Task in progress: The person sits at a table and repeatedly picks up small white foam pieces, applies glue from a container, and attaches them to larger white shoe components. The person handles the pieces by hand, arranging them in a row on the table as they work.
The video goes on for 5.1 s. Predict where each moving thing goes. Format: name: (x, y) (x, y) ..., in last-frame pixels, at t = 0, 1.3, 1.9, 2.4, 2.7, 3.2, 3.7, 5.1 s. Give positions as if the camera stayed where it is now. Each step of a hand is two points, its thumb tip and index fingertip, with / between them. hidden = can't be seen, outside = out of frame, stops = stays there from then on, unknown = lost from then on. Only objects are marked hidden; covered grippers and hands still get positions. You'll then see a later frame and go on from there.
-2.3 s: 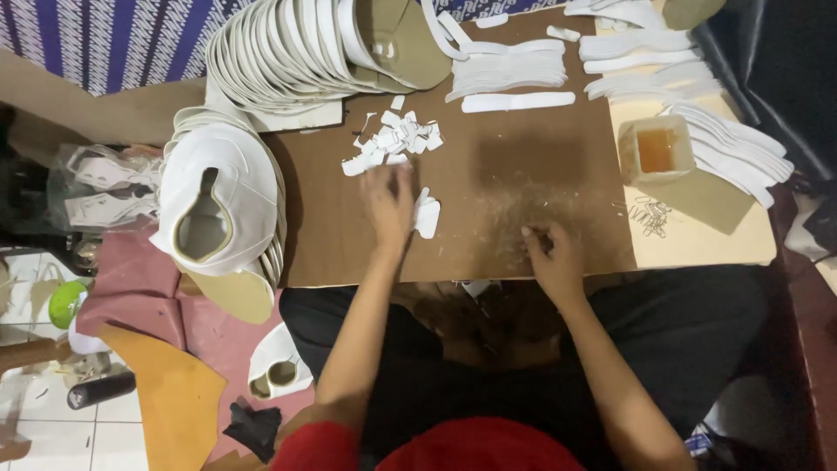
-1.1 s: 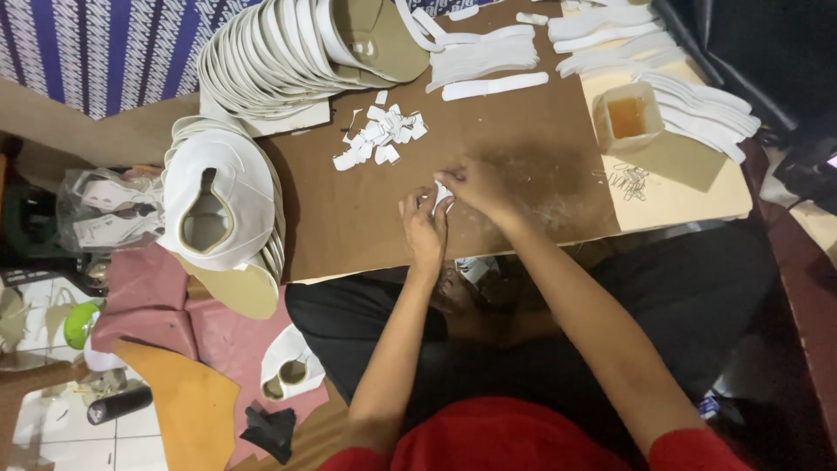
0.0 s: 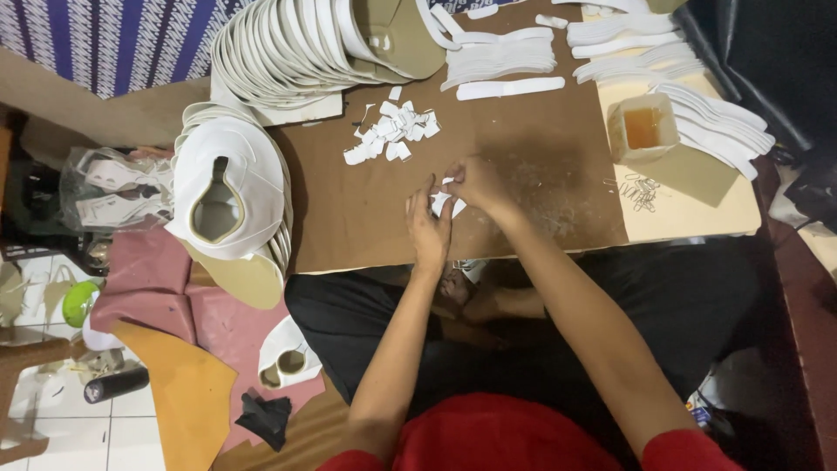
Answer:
stack of small white foam pieces: (447, 204) (451, 202) (448, 196) (453, 199) (457, 197) (456, 195) (471, 193) (493, 187)
thin bunch of white foam pieces: hidden (498, 176) (479, 197) (501, 207) (500, 204) (496, 207) (502, 200) hidden
left hand: (456, 200)/(434, 177) (432, 167)/(432, 169) (473, 191)/(472, 189) (467, 214)/(433, 195) (466, 212)/(441, 195) (459, 210)/(445, 193) (469, 208)/(469, 186) (497, 183)/(493, 183)
right hand: (446, 190)/(449, 178) (503, 169)/(504, 165) (480, 193)/(486, 177) (499, 198)/(507, 188) (496, 196)/(506, 186) (488, 193)/(486, 184) (497, 198)/(515, 187) (510, 206)/(497, 199)

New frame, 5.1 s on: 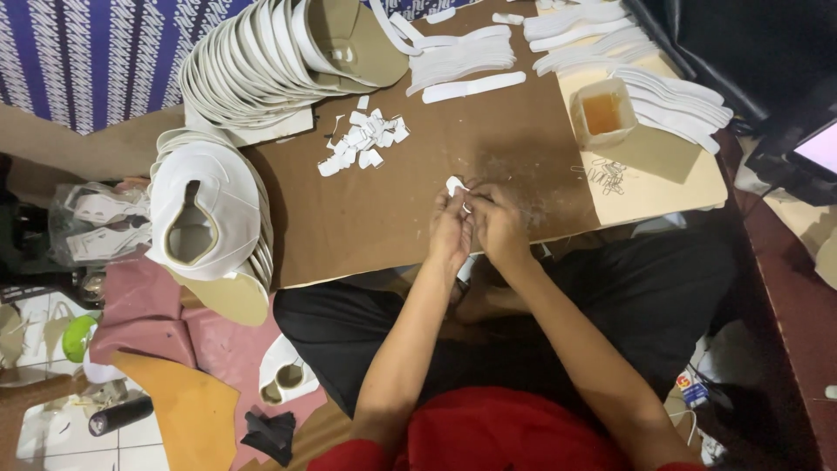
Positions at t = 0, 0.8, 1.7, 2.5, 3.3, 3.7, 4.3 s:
stack of small white foam pieces: (455, 188) (492, 195) (486, 210) (462, 205) (456, 204) stops
left hand: (459, 185)/(456, 184) (492, 202)/(488, 163) (481, 224)/(487, 207) (458, 218)/(459, 199) (459, 216)/(452, 190) (455, 219)/(456, 201) (456, 212)/(455, 197)
right hand: (472, 206)/(459, 200) (502, 202)/(496, 182) (485, 216)/(496, 193) (579, 134)/(610, 111) (610, 131)/(621, 133) stops

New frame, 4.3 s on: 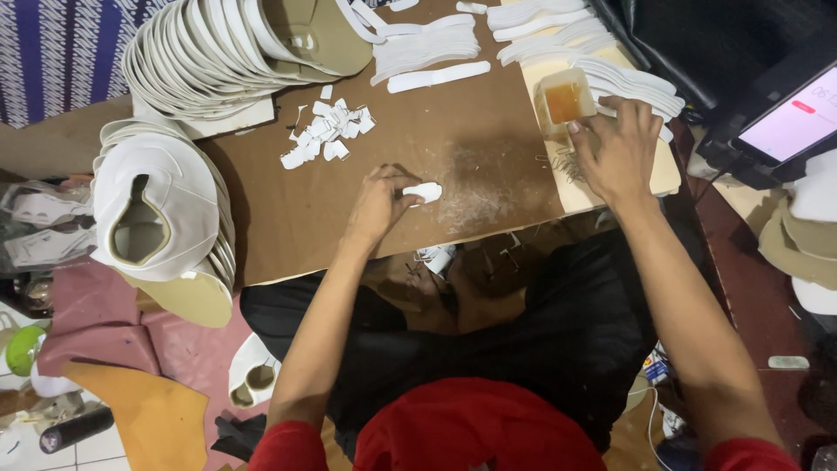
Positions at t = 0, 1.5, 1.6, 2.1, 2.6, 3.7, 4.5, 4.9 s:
left hand: (424, 201)/(422, 186) (484, 212)/(486, 198) (482, 212)/(486, 197) (482, 212)/(480, 194) (477, 209)/(473, 208) (483, 202)/(481, 193) (478, 191)/(471, 181) (482, 190)/(476, 195)
right hand: (573, 124)/(583, 126) (507, 212)/(502, 189) (508, 214)/(506, 197) (506, 209)/(503, 185) (492, 217)/(493, 195) (503, 209)/(511, 200) (545, 190)/(555, 177) (546, 191)/(556, 180)

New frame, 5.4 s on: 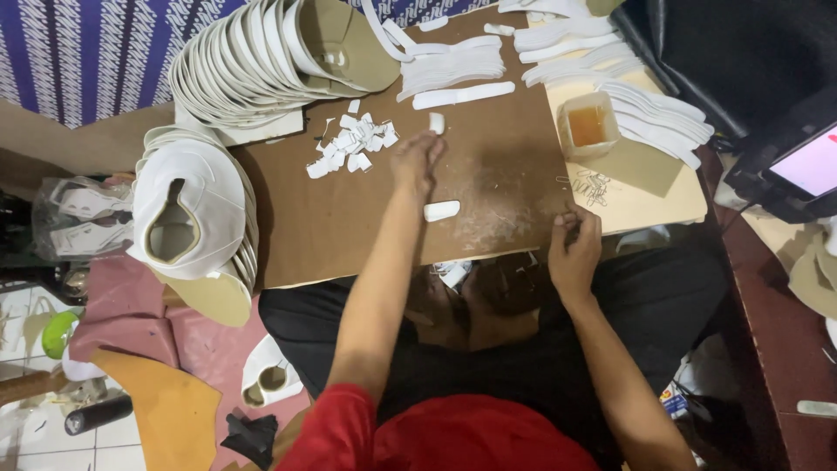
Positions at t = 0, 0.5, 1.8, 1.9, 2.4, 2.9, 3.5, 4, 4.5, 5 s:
small white foam piece: (437, 124) (419, 131) stops
small white foam piece: hidden hidden (487, 213) (502, 214) (503, 211) (498, 212) (502, 210) (499, 212) (503, 209) (508, 205)
left hand: (431, 137)/(427, 132) (417, 146)/(419, 143) (490, 222)/(484, 213) (502, 224)/(498, 215) (502, 227)/(494, 211) (494, 231)/(485, 214) (494, 231)/(482, 213) (492, 227)/(488, 212) (492, 219)/(487, 213) (496, 207)/(494, 212)
right hand: (560, 219)/(568, 206) (557, 219)/(565, 207) (578, 149)/(595, 155) (583, 152)/(594, 153) (521, 224)/(519, 209) (516, 226)/(516, 211) (508, 239)/(510, 227) (516, 227)/(517, 214) (514, 233)/(518, 226) (546, 217)/(553, 204)

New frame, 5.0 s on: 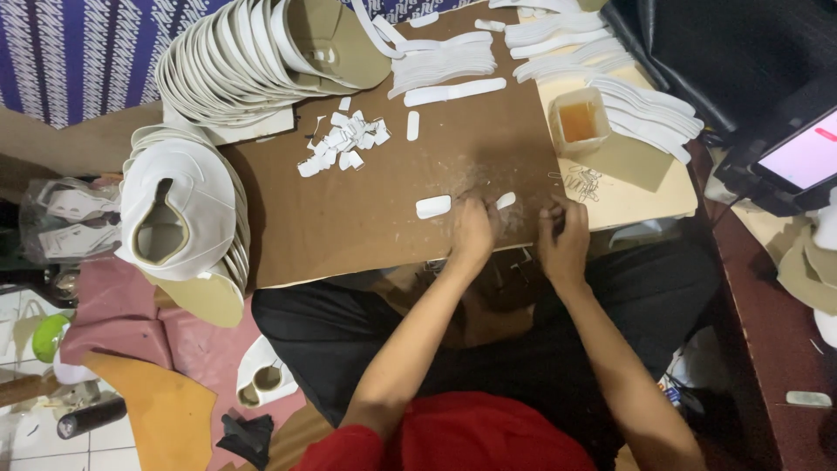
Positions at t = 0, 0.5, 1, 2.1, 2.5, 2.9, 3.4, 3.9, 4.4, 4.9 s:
small white foam piece: (505, 200) (433, 118) (424, 132) stops
small white foam piece: hidden hidden hidden hidden hidden hidden hidden (447, 198) (497, 219) (495, 220)
left hand: (492, 203)/(490, 208) (425, 131)/(423, 127) (419, 142)/(419, 139) (416, 149)/(419, 148) (418, 147)/(419, 151) (416, 176)/(412, 179) (432, 219)/(434, 205) (447, 213)/(448, 189) (496, 228)/(492, 218) (496, 230)/(493, 217)
right hand: (543, 212)/(550, 199) (546, 213)/(551, 202) (544, 212)/(549, 200) (542, 217)/(550, 207) (544, 218)/(549, 208) (546, 200)/(564, 184) (553, 133)/(573, 129) (581, 132)/(591, 134) (576, 158)/(585, 168) (515, 238)/(511, 226)

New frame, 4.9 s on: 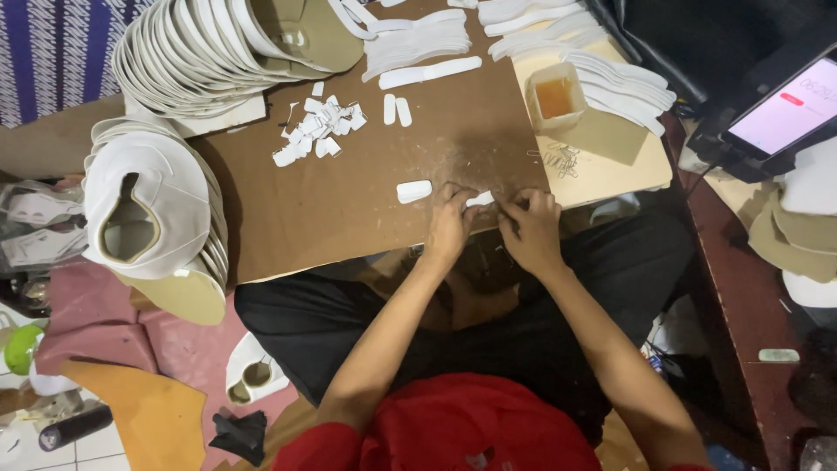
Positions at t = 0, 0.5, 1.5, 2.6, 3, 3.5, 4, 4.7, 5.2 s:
small white foam piece: (480, 199) (481, 200) (485, 197) (484, 202) (482, 185) (464, 169) (447, 131) (417, 104) (422, 103)
left hand: (481, 209)/(478, 196) (484, 210)/(478, 200) (472, 221)/(459, 195) (474, 210)/(470, 204) (471, 194)/(465, 187) (456, 188)/(452, 183) (442, 184)/(440, 179) (388, 187)/(397, 191) (383, 184)/(390, 188)
right hand: (501, 216)/(496, 204) (502, 219)/(496, 196) (482, 226)/(482, 215) (520, 208)/(527, 201) (524, 200)/(534, 185) (477, 162)/(497, 150) (450, 126)/(474, 112) (425, 99)/(436, 77) (429, 98)/(429, 77)

